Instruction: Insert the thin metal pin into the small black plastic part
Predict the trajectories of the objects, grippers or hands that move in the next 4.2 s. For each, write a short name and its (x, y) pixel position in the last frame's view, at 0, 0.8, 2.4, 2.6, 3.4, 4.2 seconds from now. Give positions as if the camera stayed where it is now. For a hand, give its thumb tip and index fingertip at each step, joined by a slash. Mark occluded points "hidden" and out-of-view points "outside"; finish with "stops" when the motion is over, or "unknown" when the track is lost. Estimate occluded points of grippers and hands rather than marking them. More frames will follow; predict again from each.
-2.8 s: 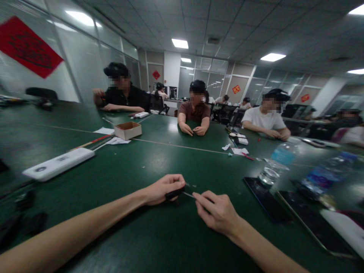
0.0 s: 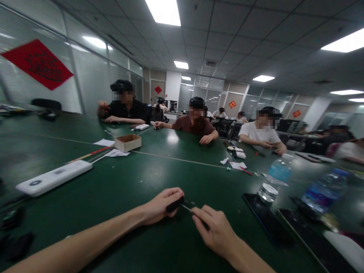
black plastic key fob: (175, 204) (176, 197) (175, 197) (175, 197) (176, 199) (187, 200)
thin metal pin tool with dark handle: (197, 217) (196, 211) (216, 193) (222, 192) (201, 190) (202, 196)
small black plastic cap: hidden hidden (203, 196) (203, 196) hidden (197, 201)
left hand: (182, 191)/(183, 198) (179, 186)/(180, 193) (179, 187)/(177, 189) (179, 186)/(178, 190) (180, 187)/(180, 192) (190, 200)/(189, 196)
right hand: (197, 218)/(191, 211) (198, 219)/(194, 209) (214, 194)/(211, 196) (214, 194)/(215, 196) (196, 192)/(195, 194) (193, 204)/(195, 199)

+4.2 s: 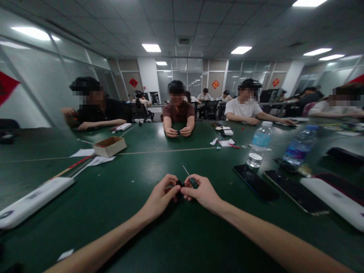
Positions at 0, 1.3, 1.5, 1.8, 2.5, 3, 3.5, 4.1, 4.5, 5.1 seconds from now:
black plastic key fob: (178, 187) (178, 188) (178, 186) (175, 192) (175, 199) (174, 190) (167, 182) (163, 185) (165, 189) (166, 186)
thin metal pin tool with dark handle: (191, 180) (191, 180) (192, 179) (189, 186) (185, 191) (192, 181) (188, 183) (184, 194) stops
left hand: (180, 187)/(179, 183) (179, 188)/(180, 183) (177, 186)/(178, 181) (177, 184)/(181, 184) (180, 189)/(183, 197) (175, 185)/(180, 184) (166, 183)/(172, 178) (163, 174)/(169, 181) (166, 178)/(170, 190) (165, 179)/(170, 187)
right hand: (183, 190)/(186, 184) (182, 187)/(185, 184) (183, 187)/(185, 183) (181, 195)/(182, 189) (178, 203)/(181, 194) (182, 188)/(186, 185) (188, 189)/(183, 182) (184, 199)/(180, 193) (184, 201)/(181, 197) (182, 200)/(183, 199)

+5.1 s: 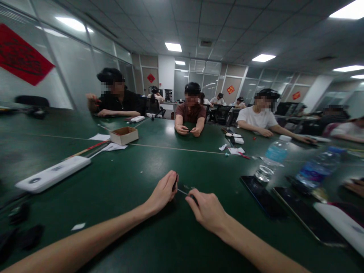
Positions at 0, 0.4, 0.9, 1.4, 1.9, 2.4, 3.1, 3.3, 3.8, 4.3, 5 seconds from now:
thin metal pin tool with dark handle: (191, 196) (191, 194) (192, 193) (192, 193) (191, 194) (192, 193) (191, 193) (191, 194) (200, 183) (195, 189) (196, 188)
right hand: (189, 199)/(189, 198) (190, 197)/(190, 197) (192, 193)/(191, 193) (190, 197)/(190, 196) (189, 197)/(190, 196) (190, 196)/(190, 195) (189, 198)/(189, 196) (189, 198)/(189, 196) (199, 183)/(196, 186) (193, 191)/(193, 192) (195, 191)/(194, 187)

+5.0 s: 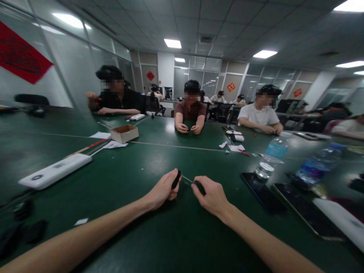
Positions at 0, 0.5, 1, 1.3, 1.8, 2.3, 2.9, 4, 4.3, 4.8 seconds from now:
black plastic key fob: (176, 180) (178, 181) (178, 181) (178, 181) (179, 184) (177, 189) (178, 185) (174, 193) (174, 189) (174, 187)
thin metal pin tool with dark handle: (196, 184) (197, 181) (197, 182) (198, 183) (199, 187) (200, 191) (199, 187) (198, 195) (197, 191) (194, 188)
left hand: (177, 172)/(180, 182) (179, 173)/(182, 184) (180, 173)/(182, 183) (180, 172)/(183, 182) (181, 174)/(186, 185) (183, 178)/(186, 193) (182, 175)/(185, 187) (183, 183)/(180, 197) (182, 178)/(181, 192) (180, 175)/(181, 185)
right hand: (195, 186)/(195, 183) (197, 183)/(196, 180) (196, 184)/(196, 182) (197, 184)/(195, 182) (198, 187)/(196, 185) (199, 191)/(197, 190) (198, 188)/(196, 186) (197, 197)/(196, 195) (197, 193)/(194, 190) (194, 191)/(193, 187)

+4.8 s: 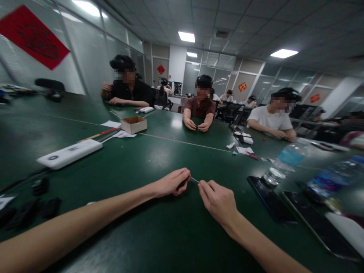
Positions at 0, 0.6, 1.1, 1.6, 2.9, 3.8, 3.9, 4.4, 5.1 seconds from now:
black plastic key fob: (183, 183) (184, 185) (184, 192) (184, 192) (183, 175) (195, 177) (196, 178) (197, 183) (196, 183)
thin metal pin tool with dark handle: (202, 186) (203, 190) (205, 195) (206, 195) (201, 189) (212, 179) (212, 181) stops
small black plastic cap: hidden hidden hidden hidden (196, 190) (206, 183) (204, 183) (201, 184) (200, 183)
left hand: (189, 171)/(189, 181) (190, 174)/(188, 188) (194, 182)/(189, 196) (195, 183)/(190, 196) (188, 177)/(188, 177) (197, 184)/(201, 174) (198, 185)/(200, 177) (199, 191)/(199, 184) (199, 191)/(200, 185)
right hand: (202, 188)/(200, 185) (204, 192)/(204, 193) (207, 197)/(207, 196) (207, 198)/(205, 196) (198, 195)/(198, 190) (206, 187)/(206, 180) (205, 187)/(206, 182) (202, 188)/(204, 184) (201, 188)/(203, 184)

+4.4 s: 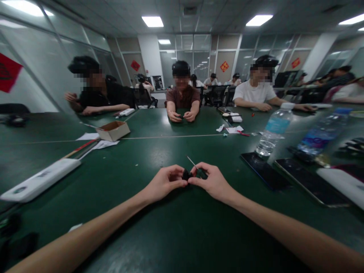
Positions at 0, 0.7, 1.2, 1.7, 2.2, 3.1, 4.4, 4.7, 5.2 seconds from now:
black plastic key fob: (185, 175) (184, 175) (184, 175) (182, 180) (182, 187) (184, 180) (187, 173) (175, 164) (171, 163)
thin metal pin tool with dark handle: (198, 170) (197, 170) (198, 170) (193, 181) (188, 189) (197, 173) (201, 166) (201, 166) (192, 174)
left hand: (188, 184)/(188, 176) (187, 183)/(189, 177) (187, 181)/(189, 176) (183, 174)/(188, 169) (186, 176)/(190, 184) (188, 185)/(195, 176) (183, 170)/(187, 171) (174, 162)/(181, 161) (171, 161)/(173, 158)
right hand: (190, 180)/(193, 175) (189, 180)/(191, 175) (190, 179)/(192, 174) (191, 186)/(187, 181) (189, 192)/(184, 188) (187, 184)/(192, 176) (195, 169)/(193, 168) (197, 168)/(194, 166) (192, 176)/(188, 172)

